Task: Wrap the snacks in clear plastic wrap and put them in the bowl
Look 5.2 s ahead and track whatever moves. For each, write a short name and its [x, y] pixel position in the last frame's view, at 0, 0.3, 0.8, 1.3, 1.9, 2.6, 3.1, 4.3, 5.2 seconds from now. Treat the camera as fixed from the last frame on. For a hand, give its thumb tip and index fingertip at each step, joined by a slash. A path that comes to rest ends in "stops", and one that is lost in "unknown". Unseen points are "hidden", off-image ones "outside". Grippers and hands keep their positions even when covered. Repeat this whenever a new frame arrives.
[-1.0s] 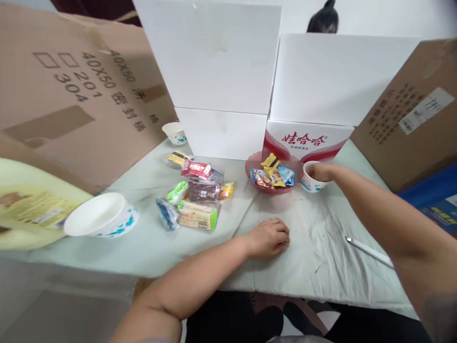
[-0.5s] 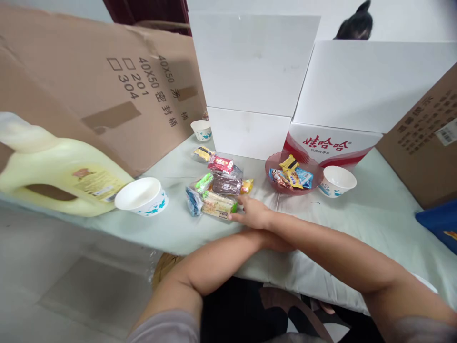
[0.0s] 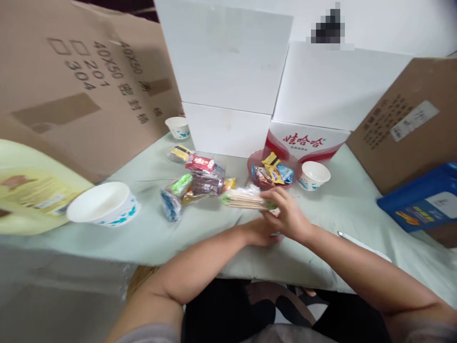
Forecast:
green-edged cracker packet: [247, 200] [300, 224] [302, 226] [301, 227] [302, 226] [302, 227] [300, 227] [301, 164] [286, 168]
clear plastic wrap sheet: [247, 199] [300, 223] [304, 226] [306, 228] [307, 225] [299, 215] [297, 217] [290, 234] [290, 231]
right hand: [264, 210]/[257, 199] [323, 237]/[310, 227] [343, 233]/[336, 226] [346, 236]/[341, 230] [288, 254]/[284, 234] [333, 209]/[327, 207] [305, 224]/[305, 212] [294, 165]/[295, 160] [336, 298]/[318, 253]

